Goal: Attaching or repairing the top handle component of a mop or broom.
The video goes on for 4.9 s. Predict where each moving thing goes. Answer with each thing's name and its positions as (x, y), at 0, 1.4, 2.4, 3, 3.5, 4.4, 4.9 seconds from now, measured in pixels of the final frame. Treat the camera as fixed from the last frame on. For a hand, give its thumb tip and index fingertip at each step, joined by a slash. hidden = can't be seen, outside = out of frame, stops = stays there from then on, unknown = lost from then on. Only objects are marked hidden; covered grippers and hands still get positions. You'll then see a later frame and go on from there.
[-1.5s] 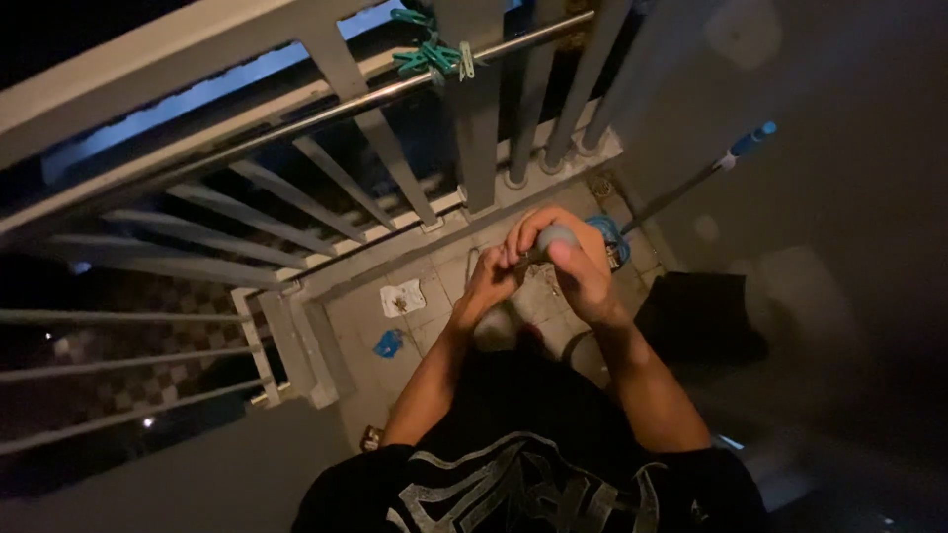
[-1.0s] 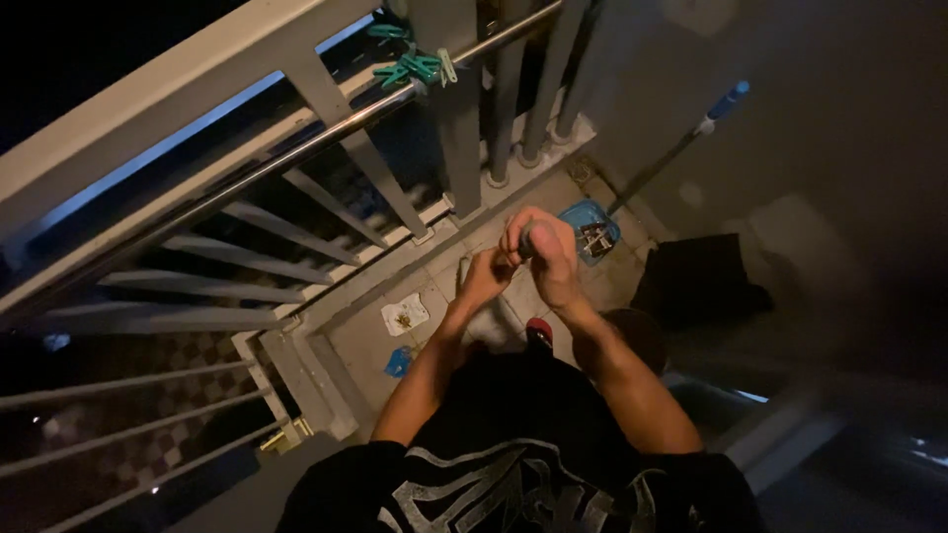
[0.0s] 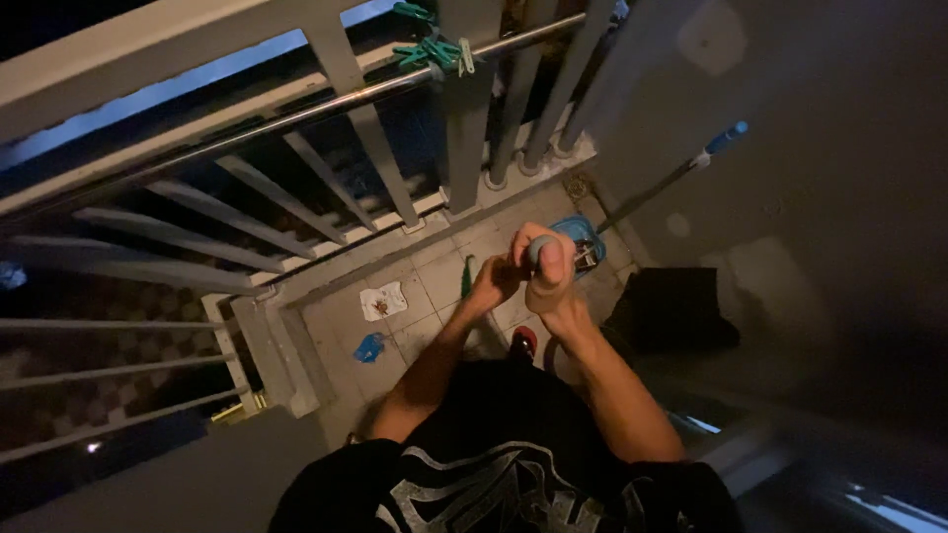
broom with grey-capped handle and green bristles: (541, 250) (550, 256) (550, 255) (534, 261) (516, 277) (572, 264) (565, 252)
left hand: (521, 272)/(525, 271) (527, 274)/(525, 273) (537, 270)/(530, 267) (546, 267)/(537, 268) (472, 277)/(489, 294) (538, 271)/(534, 267) (537, 263)/(527, 266)
right hand: (551, 245)/(522, 263) (534, 252)/(529, 269) (516, 243)/(532, 267) (500, 255)/(521, 273) (486, 273)/(508, 288) (573, 257)/(551, 269) (564, 235)/(550, 254)

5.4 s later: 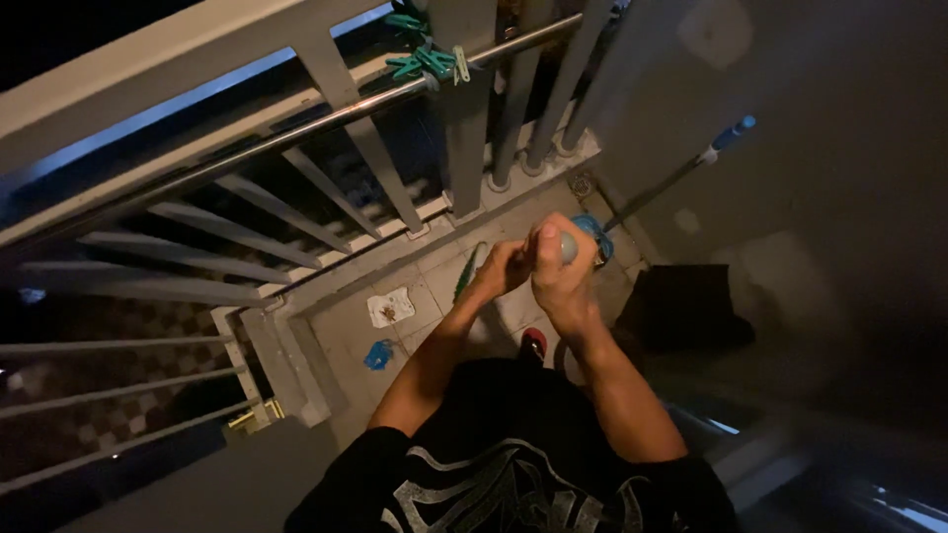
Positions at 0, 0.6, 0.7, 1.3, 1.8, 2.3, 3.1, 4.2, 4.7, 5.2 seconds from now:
broom with grey-capped handle and green bristles: (563, 247) (559, 245) (557, 245) (540, 245) (543, 243) (541, 240) (536, 247) (520, 247) (526, 251) (538, 252)
left hand: (536, 252)/(525, 261) (545, 265)/(537, 259) (548, 264)/(543, 256) (547, 259)/(539, 245) (540, 258)/(535, 241) (513, 250)/(500, 260) (518, 264)/(515, 264) (536, 258)/(534, 248) (533, 258)/(523, 249) (512, 262)/(502, 263)
right hand: (548, 225)/(536, 249) (532, 225)/(533, 251) (527, 227)/(532, 253) (507, 229)/(514, 252) (513, 228)/(515, 249) (516, 226)/(512, 248) (502, 234)/(507, 255) (481, 244)/(493, 263) (491, 247)/(495, 263) (516, 241)/(514, 259)

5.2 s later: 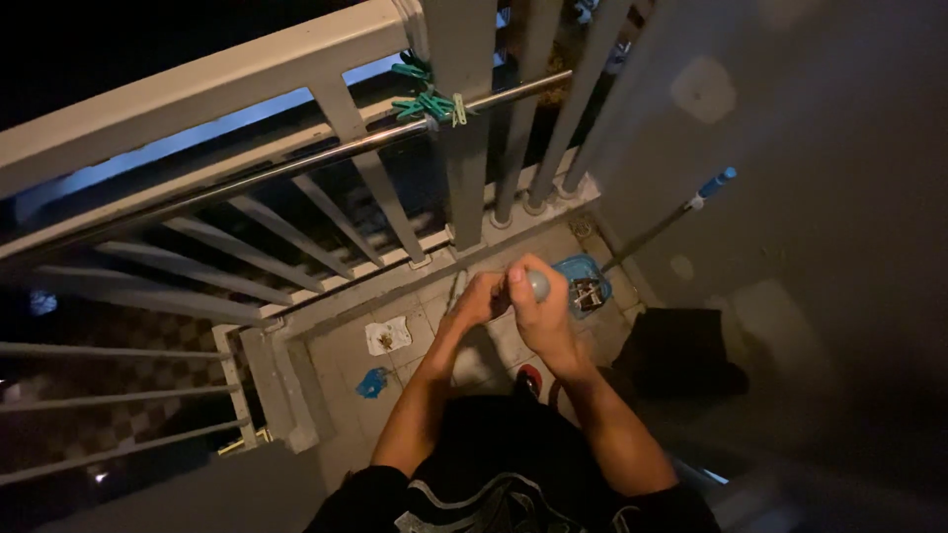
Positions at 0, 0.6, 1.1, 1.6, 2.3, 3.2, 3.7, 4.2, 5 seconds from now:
broom with grey-capped handle and green bristles: (536, 284) (533, 288) (533, 285) (530, 280) (530, 285) (558, 289) (567, 297) (588, 299) (588, 292)
left hand: (511, 293)/(502, 295) (516, 296)/(512, 289) (531, 292)/(529, 287) (540, 296)/(537, 284) (536, 287)/(537, 286) (533, 294)/(523, 301) (545, 301)/(538, 302) (568, 308)/(563, 302) (582, 303)/(578, 297)
right hand: (514, 271)/(513, 288) (506, 275)/(509, 288) (504, 271)/(506, 285) (495, 270)/(504, 285) (498, 275)/(506, 290) (538, 271)/(535, 291) (549, 277)/(544, 298) (575, 280)/(568, 298) (570, 288)/(571, 309)

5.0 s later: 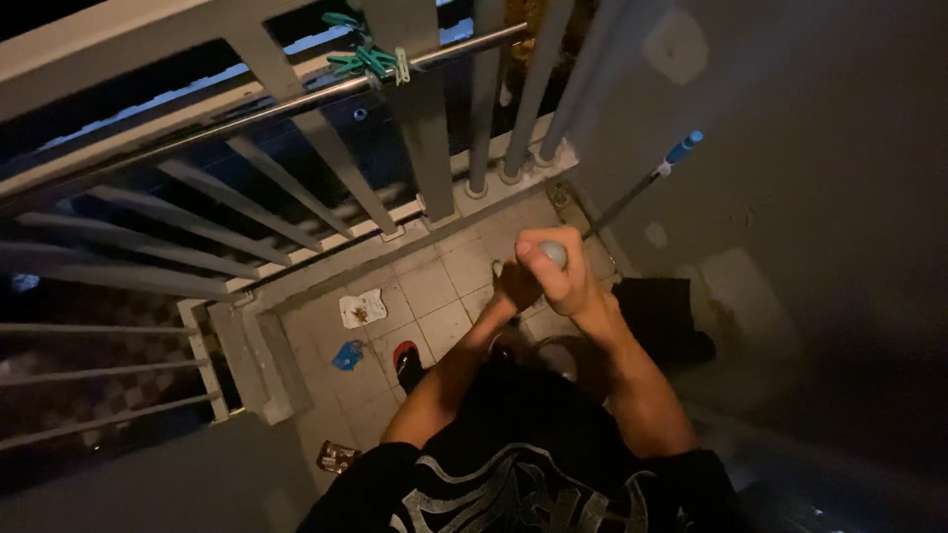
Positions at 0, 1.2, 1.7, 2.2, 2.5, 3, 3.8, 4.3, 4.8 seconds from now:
broom with grey-capped handle and green bristles: (551, 255) (519, 288) (516, 313) (535, 274) (514, 259) (515, 264) (486, 273) (500, 270) (508, 251)
left hand: (549, 266)/(545, 260) (525, 287)/(544, 262) (512, 319)/(539, 272) (513, 275)/(512, 261) (501, 269)/(504, 257) (506, 267)/(508, 256) (506, 286)/(513, 281) (505, 273)/(510, 275) (502, 263)/(500, 243)
right hand: (525, 250)/(527, 272) (499, 312)/(497, 306) (481, 328)/(504, 327) (509, 277)/(510, 283) (482, 260)/(488, 266) (480, 254)/(488, 274) (449, 269)/(465, 277) (460, 273)/(470, 283) (514, 230)/(490, 255)

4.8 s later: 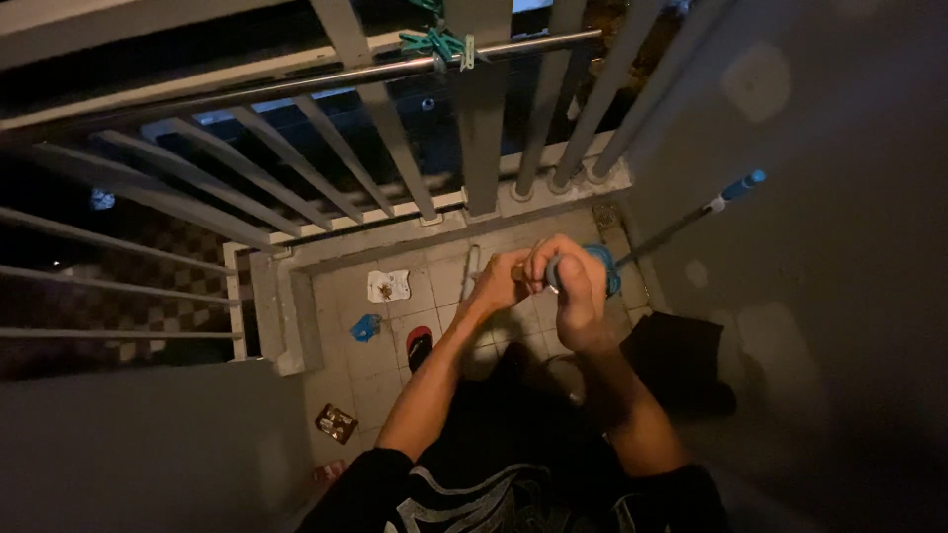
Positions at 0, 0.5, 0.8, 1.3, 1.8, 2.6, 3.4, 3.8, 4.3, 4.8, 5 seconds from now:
broom with grey-capped handle and green bristles: (552, 272) (542, 257) (540, 259) (537, 262) (513, 260) (515, 244) (505, 252) (494, 263) (522, 258) stops
left hand: (541, 281)/(542, 262) (527, 274)/(527, 269) (532, 276)/(535, 275) (546, 274)/(540, 259) (535, 270)/(532, 261) (508, 267)/(505, 257) (522, 262)/(516, 269) (532, 268)/(524, 256) (532, 268)/(525, 271) (521, 261)/(519, 251) (521, 257)/(519, 253)
right hand: (570, 257)/(538, 275) (542, 233)/(527, 261) (542, 236)/(530, 265) (510, 250)/(512, 271) (481, 253)/(489, 269) (520, 227)/(497, 251) (494, 244)/(482, 267) (476, 255)/(480, 278) (519, 249)/(505, 263) (522, 230)/(509, 255) (521, 229)/(507, 256)

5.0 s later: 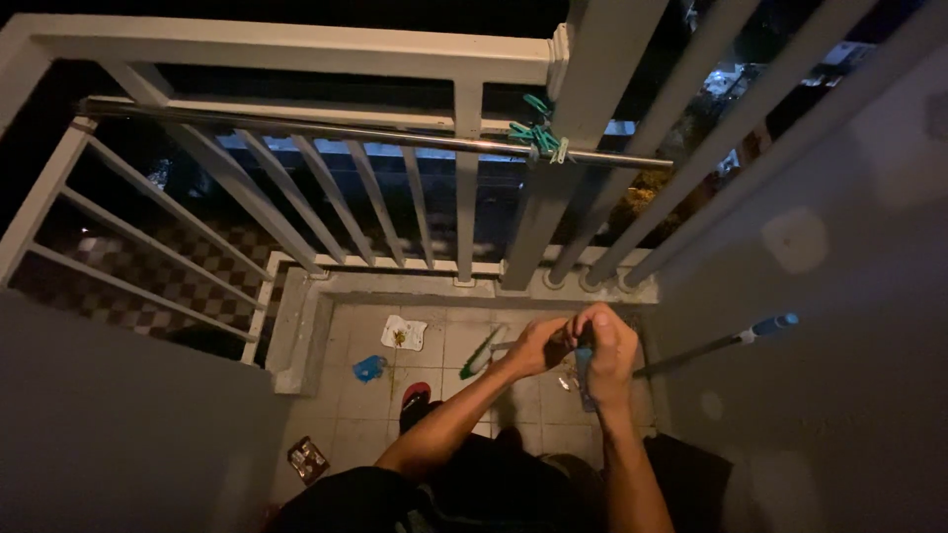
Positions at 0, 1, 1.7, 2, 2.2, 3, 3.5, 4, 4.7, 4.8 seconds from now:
left hand: (574, 341)/(572, 337) (590, 361)/(588, 339) (585, 351)/(575, 355) (573, 351)/(571, 348) (575, 343)/(567, 342) (581, 358)/(576, 327) (587, 357)/(582, 334) (581, 354)/(577, 356) (575, 348)/(565, 348) (576, 350)/(569, 352)
right hand: (603, 312)/(580, 333) (566, 318)/(566, 339) (605, 316)/(584, 333) (617, 306)/(591, 327) (616, 304)/(589, 324) (573, 315)/(569, 337) (558, 318)/(558, 337) (613, 312)/(591, 329) (609, 305)/(584, 326) (610, 305)/(585, 327)

